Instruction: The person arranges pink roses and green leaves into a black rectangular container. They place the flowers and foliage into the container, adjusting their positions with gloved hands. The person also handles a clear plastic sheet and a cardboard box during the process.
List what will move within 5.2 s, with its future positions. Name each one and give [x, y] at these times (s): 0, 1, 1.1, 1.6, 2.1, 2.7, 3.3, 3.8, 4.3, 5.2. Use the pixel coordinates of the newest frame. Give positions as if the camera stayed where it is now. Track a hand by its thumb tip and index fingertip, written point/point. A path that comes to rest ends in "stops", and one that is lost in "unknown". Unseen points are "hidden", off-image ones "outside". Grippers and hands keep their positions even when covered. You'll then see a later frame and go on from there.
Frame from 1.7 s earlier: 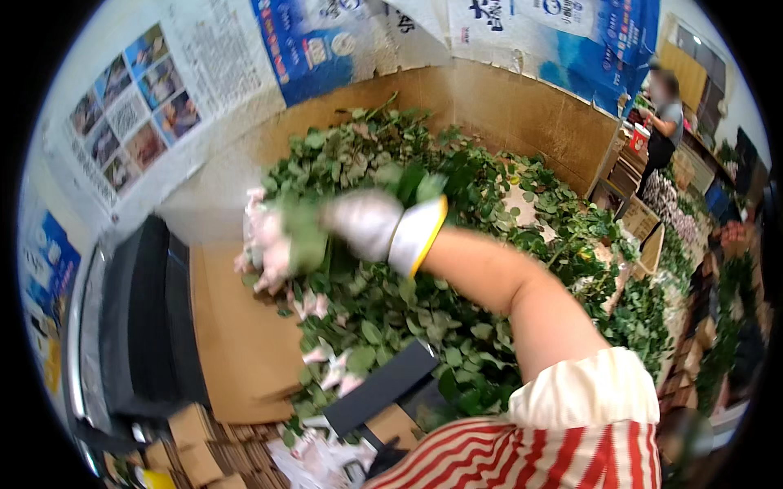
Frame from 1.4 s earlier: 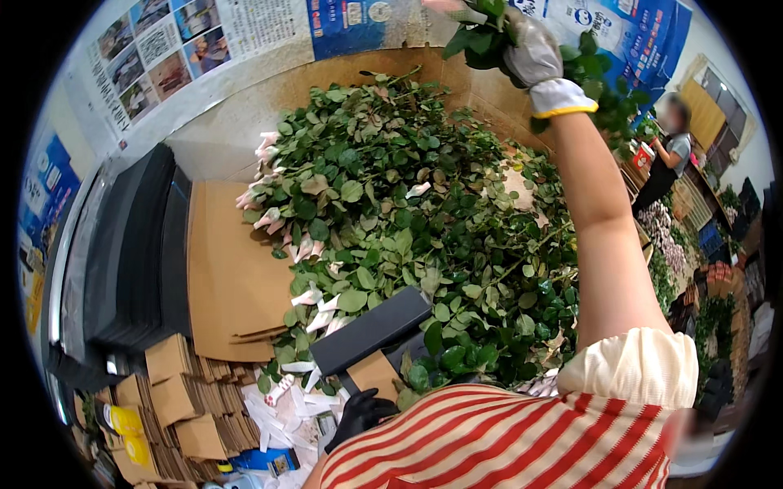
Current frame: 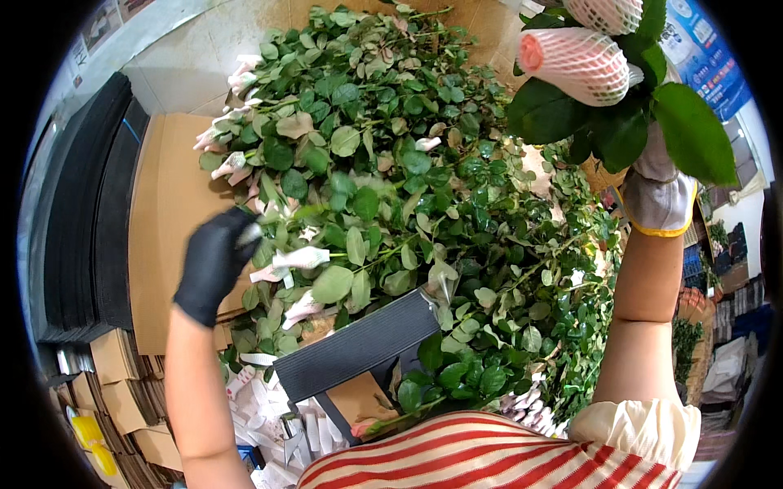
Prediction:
bunch of pink roses: [602, 73] [337, 391] [330, 384] [338, 421] [352, 421] [283, 398] [246, 365] [391, 308] [341, 462] [397, 368]
single pink rose: [377, 427] [377, 427] [377, 427] [377, 427] [377, 427] [377, 427] [377, 427] [378, 408] [376, 414] [373, 424]
rose in white net sleeve: [259, 232] [228, 373] [228, 373] [228, 373] [228, 373] hidden hidden hidden hidden hidden
white foam net sleeve: hidden [270, 441] [261, 488] hidden hidden hidden hidden hidden hidden hidden
left hand: [258, 245]/[260, 226] [263, 452]/[274, 427] outside/[244, 472] outside outside outside outside [378, 412]/[389, 398] [365, 404]/[367, 382] [382, 417]/[379, 402]
right hand: [642, 63]/[614, 33] [360, 374]/[317, 364] [355, 374]/[313, 364] [346, 399]/[306, 392] [363, 395]/[325, 393] [295, 394]/[259, 377] [257, 369]/[225, 336] [379, 313]/[330, 267] [384, 405]/[340, 419] [440, 376]/[416, 367]

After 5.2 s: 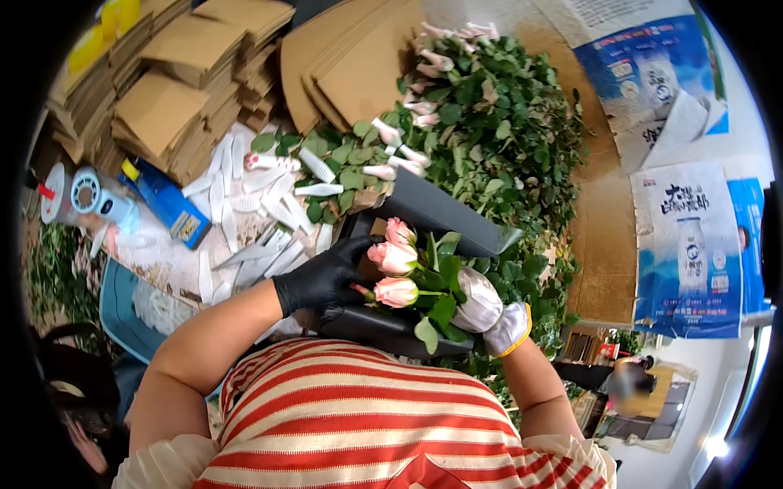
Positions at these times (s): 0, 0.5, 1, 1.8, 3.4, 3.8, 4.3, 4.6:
bunch of pink roses: [416, 269] [402, 286] [422, 268] [402, 265] [393, 259] [384, 254] stops
left hand: [365, 297]/[380, 281] [360, 296]/[375, 274] [371, 290]/[383, 268] [374, 279]/[387, 254] [354, 275]/[374, 238] [364, 298]/[379, 265] [366, 287]/[388, 261] [362, 291]/[380, 264]
right hand: [439, 299]/[433, 278] [431, 305]/[417, 282] [449, 291]/[435, 265] [455, 290]/[462, 247] [452, 274]/[441, 252] [391, 294]/[389, 287] [390, 300]/[397, 300] [407, 308]/[406, 299]

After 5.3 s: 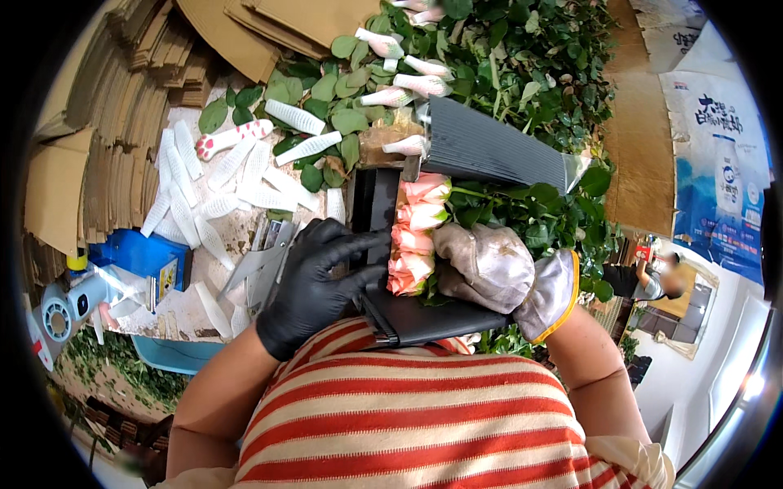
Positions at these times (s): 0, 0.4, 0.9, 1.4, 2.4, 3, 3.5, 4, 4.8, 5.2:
bunch of pink roses: [425, 229] [423, 220] [418, 217] [422, 213] hidden hidden hidden hidden hidden hidden
small brown cardboard piece: hidden hidden hidden hidden [90, 68] hidden [435, 111] [427, 222] [429, 233] [413, 214]
black corrugated wrapping sheet: [471, 202] [471, 202] [471, 202] [471, 202] [436, 199] [392, 171] [431, 182] [445, 193] [473, 200] [473, 200]
left hand: [375, 274]/[383, 236] [406, 267]/[422, 229] [407, 252]/[419, 217] [408, 247]/[412, 220] [373, 195]/[370, 166] [409, 137]/[407, 122] [408, 152]/[399, 141] [387, 158]/[377, 148] [419, 286]/[455, 213] [400, 277]/[417, 230]
right hand: [445, 280]/[439, 244] [469, 248]/[471, 234] [449, 221]/[452, 199] [458, 211]/[450, 190] [433, 268]/[428, 205] unknown

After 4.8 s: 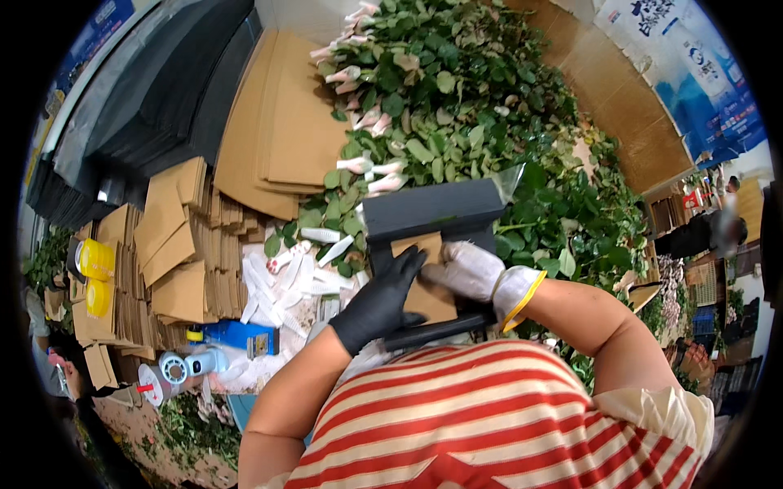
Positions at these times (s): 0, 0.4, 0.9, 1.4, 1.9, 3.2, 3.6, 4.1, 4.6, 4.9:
bunch of pink roses: hidden hidden [354, 79] [461, 135] [471, 159] [372, 56] [370, 89] [386, 90] [382, 116] [475, 8]
small brown cardboard piece: [425, 279] [418, 271] [418, 305] [422, 276] stops
white foam net sleeve: hidden hidden [343, 78] [450, 144] hidden hidden hidden hidden hidden hidden
left hand: [423, 316]/[424, 258] [418, 316]/[420, 280] [415, 330]/[421, 311] [423, 280]/[420, 252] [322, 342]/[300, 331] [425, 307]/[428, 290] [424, 315]/[430, 302] stops
right hand: [424, 274]/[442, 280] [442, 306]/[448, 301] [373, 83]/[376, 76] [471, 137]/[467, 106] [470, 162]/[477, 132] [386, 72]/[391, 63] [394, 93]/[394, 91] [406, 100]/[409, 96] [407, 115]/[401, 101] [472, 43]/[467, 23]

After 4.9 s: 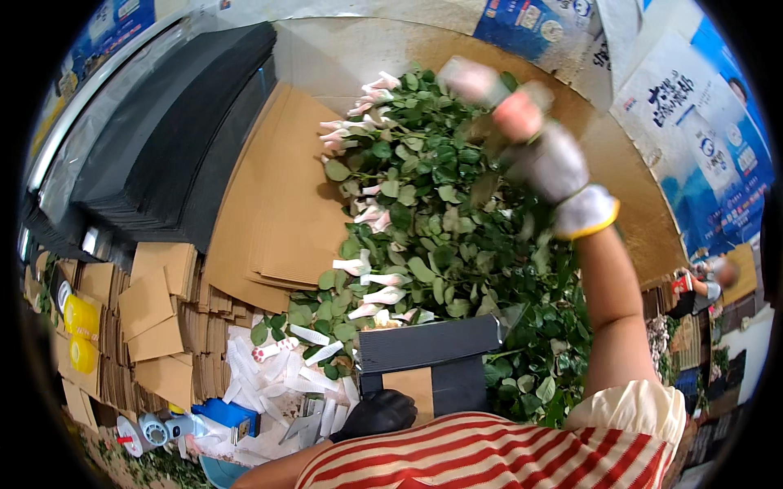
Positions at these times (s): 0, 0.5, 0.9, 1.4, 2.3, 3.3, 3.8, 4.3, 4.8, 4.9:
bunch of pink roses: [508, 112] [434, 169] [408, 206] [372, 118] [544, 28] [447, 167] [556, 214] [424, 296] [394, 346] [404, 352]
white foam net sleeve: hidden hidden hidden hidden hidden [388, 146] [496, 195] [283, 482] hidden hidden
white foam net sleeve: hidden hidden hidden hidden hidden [434, 161] [583, 215] [404, 294] [349, 412] [361, 421]
left hand: [408, 425]/[411, 413] [406, 425]/[412, 416] [406, 424]/[410, 414] [407, 424]/[414, 413] [409, 420]/[411, 409] [407, 417]/[412, 407] [406, 396]/[395, 369] [233, 477]/[206, 433] [334, 432]/[320, 418] [330, 440]/[324, 440]
right hand: [497, 156]/[496, 129] [447, 184]/[447, 173] [417, 214]/[417, 194] [388, 128]/[381, 112] outside [457, 176]/[449, 166] [552, 254]/[561, 206] [449, 334]/[429, 299] [407, 351]/[379, 327] [411, 358]/[380, 335]

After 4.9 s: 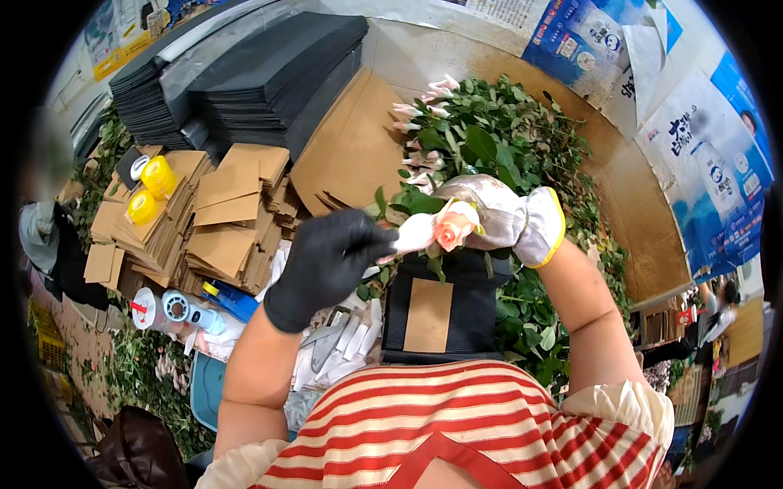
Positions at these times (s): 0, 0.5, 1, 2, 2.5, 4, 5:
bunch of pink roses: [443, 227] [489, 177] [728, 128] [440, 298] [439, 285] [438, 307] [520, 287]
left hand: [383, 256]/[383, 244] [426, 334]/[421, 330] [422, 344]/[428, 332] [409, 336]/[427, 321] [409, 357]/[426, 343] [431, 348]/[439, 328] [425, 341]/[433, 320]
right hand: [446, 236]/[430, 209] [504, 202]/[500, 172] [729, 115]/[729, 100] [458, 346]/[459, 339] [440, 319]/[441, 320] [440, 325]/[436, 303] [537, 271]/[525, 264]

